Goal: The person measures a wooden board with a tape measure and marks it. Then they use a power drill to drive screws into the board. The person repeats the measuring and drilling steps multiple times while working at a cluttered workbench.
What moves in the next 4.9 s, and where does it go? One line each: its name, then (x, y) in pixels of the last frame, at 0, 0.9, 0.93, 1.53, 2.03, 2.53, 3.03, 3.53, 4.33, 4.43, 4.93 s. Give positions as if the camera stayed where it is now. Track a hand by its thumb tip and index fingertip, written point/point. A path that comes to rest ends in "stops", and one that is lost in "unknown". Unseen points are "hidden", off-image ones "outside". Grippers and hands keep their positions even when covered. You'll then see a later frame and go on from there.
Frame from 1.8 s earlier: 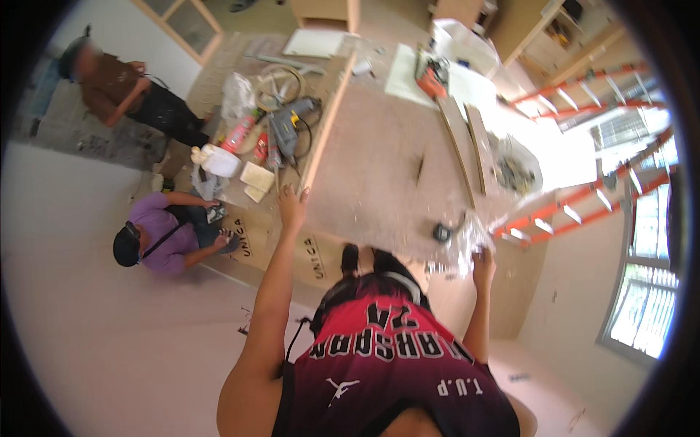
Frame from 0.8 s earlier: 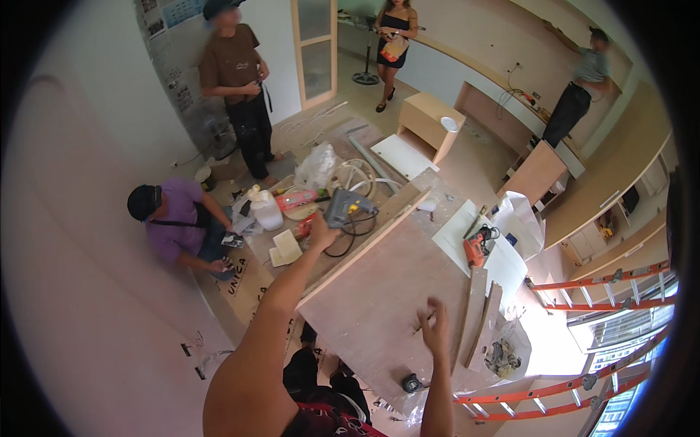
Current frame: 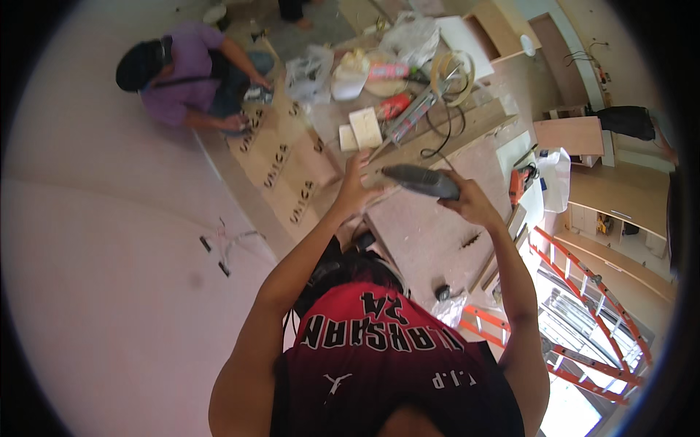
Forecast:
gray corded power drill: (424, 181) (416, 190) (415, 190) (402, 178) (399, 179) (515, 184) (503, 133) (504, 130) (503, 119) (503, 121) (510, 168)
left hand: (381, 177)/(373, 159) (387, 172)/(394, 175) (387, 172)/(394, 175) (420, 165)/(417, 163) (416, 174)/(415, 171) (434, 151)/(436, 147) (466, 136)/(468, 128) (477, 126)/(476, 115) (520, 115)/(513, 119) (521, 120)/(513, 123) (506, 148)/(491, 137)
right hand: (442, 203)/(437, 173) (437, 203)/(420, 173) (437, 203)/(420, 172) (422, 192)/(422, 180) (423, 199)/(421, 183) (523, 215)/(521, 197) (508, 143)/(509, 139) (509, 147)/(510, 143) (515, 141)/(514, 133) (515, 146)/(514, 138) (498, 189)/(513, 176)

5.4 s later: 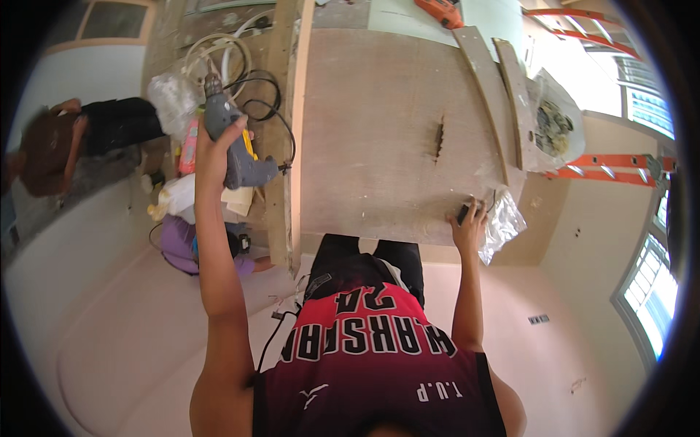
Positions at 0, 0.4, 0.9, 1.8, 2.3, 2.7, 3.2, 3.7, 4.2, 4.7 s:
gray corded power drill: (232, 140) (262, 108) (261, 146) stops
black tape measure with green blade: (465, 214) (469, 209) (412, 168) (497, 146) (483, 129) (478, 126) (479, 126) (475, 130) stops
left hand: (245, 121)/(234, 111) (280, 111)/(249, 92) (342, 134)/(339, 117) (297, 91)/(298, 88) (294, 102)/(296, 100) (296, 102)/(298, 98) (296, 100)/(295, 95) (292, 100)/(296, 94) (294, 104)/(292, 99) (292, 105)/(293, 99)
right hand: (451, 217)/(474, 198) (460, 214)/(471, 200) (407, 178)/(415, 156) (494, 145)/(494, 132) (487, 133)/(491, 126) (480, 133)/(487, 129) (482, 136)/(486, 128) (471, 131)/(474, 125) stops

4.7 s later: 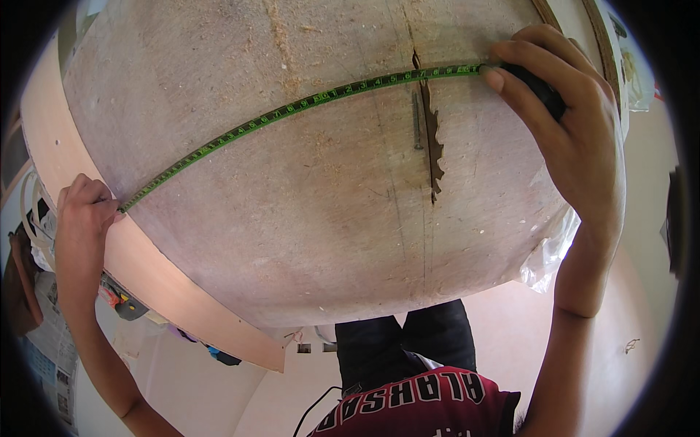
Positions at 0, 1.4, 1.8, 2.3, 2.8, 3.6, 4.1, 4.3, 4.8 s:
black tape measure with green blade: (534, 90) (553, 53) (576, 214) (521, 207) (522, 207) (534, 190) (532, 178) stops
left hand: (112, 218)/(109, 206) (85, 208)/(86, 201) (166, 286)/(163, 277) (156, 274)/(150, 264) (135, 273)/(129, 264) (129, 255)/(121, 250) (126, 250)/(119, 244) (126, 252)/(119, 244) (131, 250)/(125, 241)
right hand: (498, 79)/(506, 55) (487, 32)/(490, 17) (535, 166)/(536, 145) (492, 176)/(500, 150) (490, 191)/(499, 175) (496, 180)/(510, 168) (491, 178)/(497, 170) (490, 170)/(499, 163) (493, 169)/(505, 162)

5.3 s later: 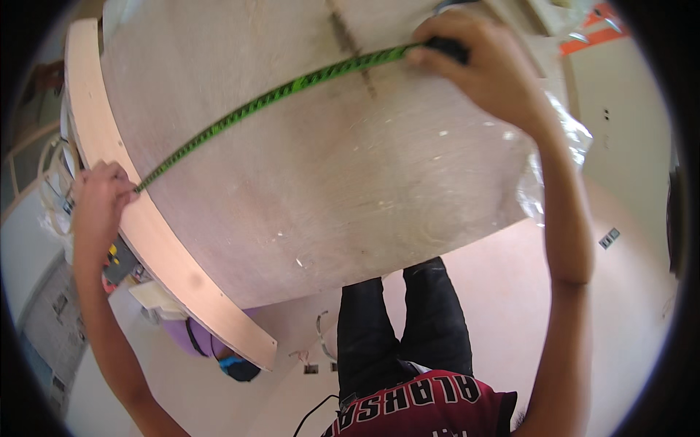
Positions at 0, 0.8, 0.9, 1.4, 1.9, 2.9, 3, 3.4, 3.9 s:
black tape measure with green blade: (446, 49) (438, 180) (434, 177) (443, 213) stops
left hand: (127, 197)/(124, 190) (381, 351)/(379, 335) (390, 341)/(383, 330) (414, 299)/(411, 291) (515, 223)/(515, 215) unknown
right hand: (421, 56)/(426, 43) (401, 200)/(406, 171) (402, 200)/(399, 170) (587, 299)/(577, 294) (616, 265)/(613, 267) unknown

